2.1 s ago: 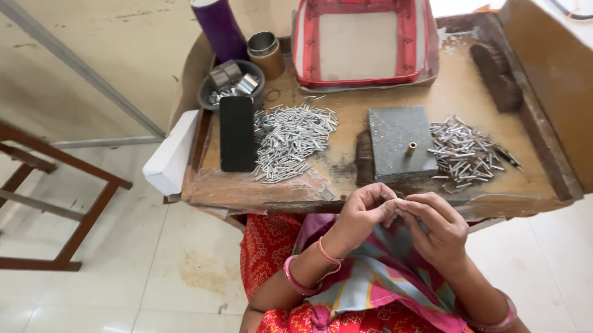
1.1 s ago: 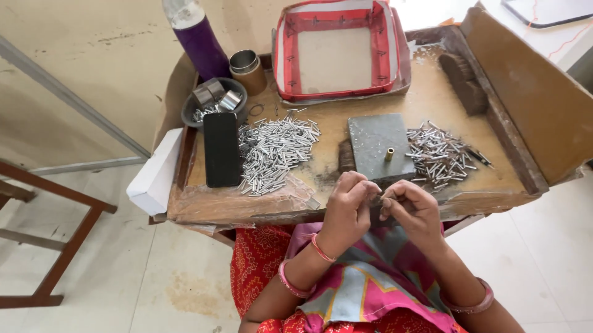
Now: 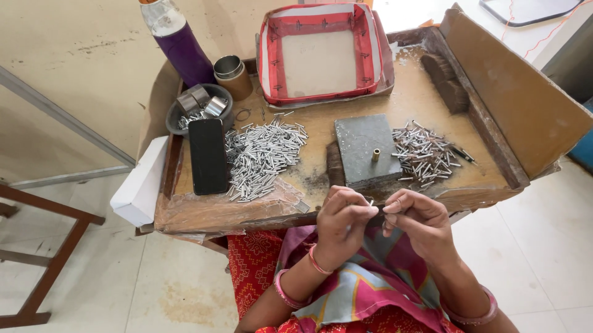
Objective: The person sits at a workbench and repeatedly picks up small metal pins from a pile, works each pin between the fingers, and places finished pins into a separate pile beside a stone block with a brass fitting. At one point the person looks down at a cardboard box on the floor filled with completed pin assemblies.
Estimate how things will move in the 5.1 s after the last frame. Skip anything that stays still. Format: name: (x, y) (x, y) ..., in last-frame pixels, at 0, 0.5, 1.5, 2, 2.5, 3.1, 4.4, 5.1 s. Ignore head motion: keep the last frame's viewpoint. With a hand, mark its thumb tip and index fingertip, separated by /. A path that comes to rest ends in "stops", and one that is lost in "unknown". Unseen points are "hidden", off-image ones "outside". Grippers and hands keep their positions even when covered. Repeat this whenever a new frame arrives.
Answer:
small silver pin: (371, 204) (384, 215) (388, 217) (387, 217) (391, 218) (388, 220) (378, 207) (347, 164)
left hand: (370, 213)/(373, 210) (381, 218)/(370, 216) (384, 219)/(377, 215) (384, 218)/(380, 218) (386, 222)/(380, 221) (387, 221)/(377, 221) (375, 206)/(372, 216) (339, 153)/(333, 140)
right hand: (392, 217)/(389, 210) (397, 216)/(396, 212) (400, 220)/(395, 212) (397, 219)/(396, 211) (398, 220)/(400, 214) (394, 222)/(397, 217) (385, 216)/(385, 203) (407, 172)/(414, 164)

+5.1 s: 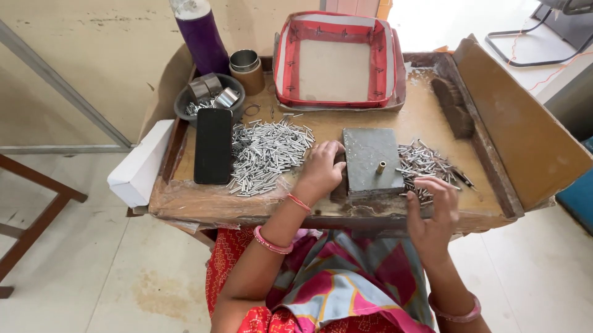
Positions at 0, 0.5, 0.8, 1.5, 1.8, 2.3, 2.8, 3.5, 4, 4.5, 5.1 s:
thin metal wire: hidden hidden hidden hidden (348, 194) hidden hidden (363, 215) hidden hidden (389, 240)
small silver pin: (354, 175) (340, 152) (341, 161) (341, 184) (341, 194) hidden hidden hidden hidden hidden hidden
left hand: (345, 164)/(341, 150) (340, 159)/(340, 154) (323, 153)/(338, 151) (334, 196)/(336, 185) (337, 196)/(335, 191) (341, 190)/(340, 187) (335, 184)/(335, 181) (337, 186)/(337, 184) (342, 187)/(340, 184) (366, 229)/(380, 210) (383, 240)/(385, 236)
right hand: (413, 190)/(421, 183) (337, 210)/(338, 199) (343, 196)/(342, 191) (344, 192)/(344, 186) (350, 193)/(351, 188) (363, 221)/(362, 214) (361, 224)/(360, 215) (375, 220)/(376, 217) (383, 278)/(380, 279) (396, 248)/(392, 246) (391, 252)/(384, 243)

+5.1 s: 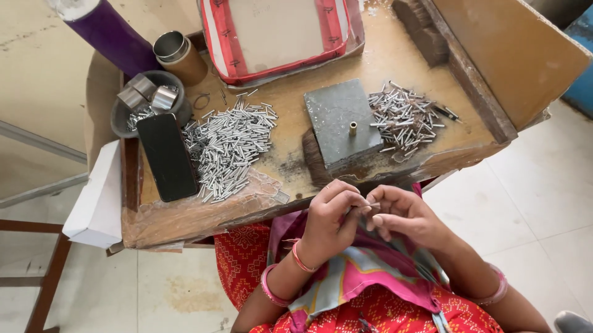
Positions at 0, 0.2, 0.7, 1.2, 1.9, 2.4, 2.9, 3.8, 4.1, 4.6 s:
thin metal wire: (372, 205) (367, 201) (356, 190) (362, 184) (364, 183) hidden hidden hidden hidden hidden
left hand: (364, 209)/(365, 206) (369, 206)/(365, 205) (319, 197)/(320, 187) (258, 175)/(258, 164) (280, 182)/(286, 172) (352, 190)/(355, 187) (353, 206)/(356, 195) (366, 210)/(355, 206) (368, 211)/(357, 207) (366, 205)/(356, 203)
right hand: (377, 216)/(369, 207) (372, 214)/(374, 195) (378, 192)/(376, 186) (389, 171)/(389, 164) (385, 171)/(386, 167) (370, 187)/(365, 188) (372, 192)/(368, 194) (389, 207)/(386, 204) (387, 206)/(384, 205) (382, 203)/(379, 199)

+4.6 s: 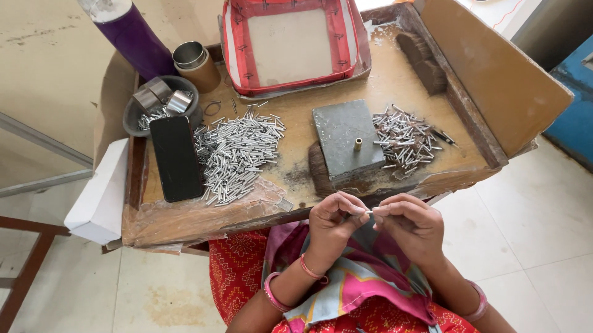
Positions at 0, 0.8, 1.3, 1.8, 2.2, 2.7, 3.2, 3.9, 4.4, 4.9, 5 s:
left hand: (367, 217)/(358, 215) (368, 216)/(364, 218) (361, 212)/(357, 215) (363, 214)/(359, 217) (365, 212)/(360, 215) (366, 210)/(360, 216) (374, 213)/(363, 220) (371, 212)/(364, 215) (370, 216)/(360, 215) (363, 206)/(353, 208) (363, 206)/(354, 206)
right hand: (382, 216)/(380, 212) (386, 217)/(382, 210) (379, 217)/(378, 209) (374, 216)/(372, 208) (370, 216)/(368, 211) (370, 215)/(367, 214) (375, 221)/(372, 219) (379, 216)/(377, 208) (380, 215)/(380, 209) (372, 202)/(372, 194) (377, 200)/(372, 194)

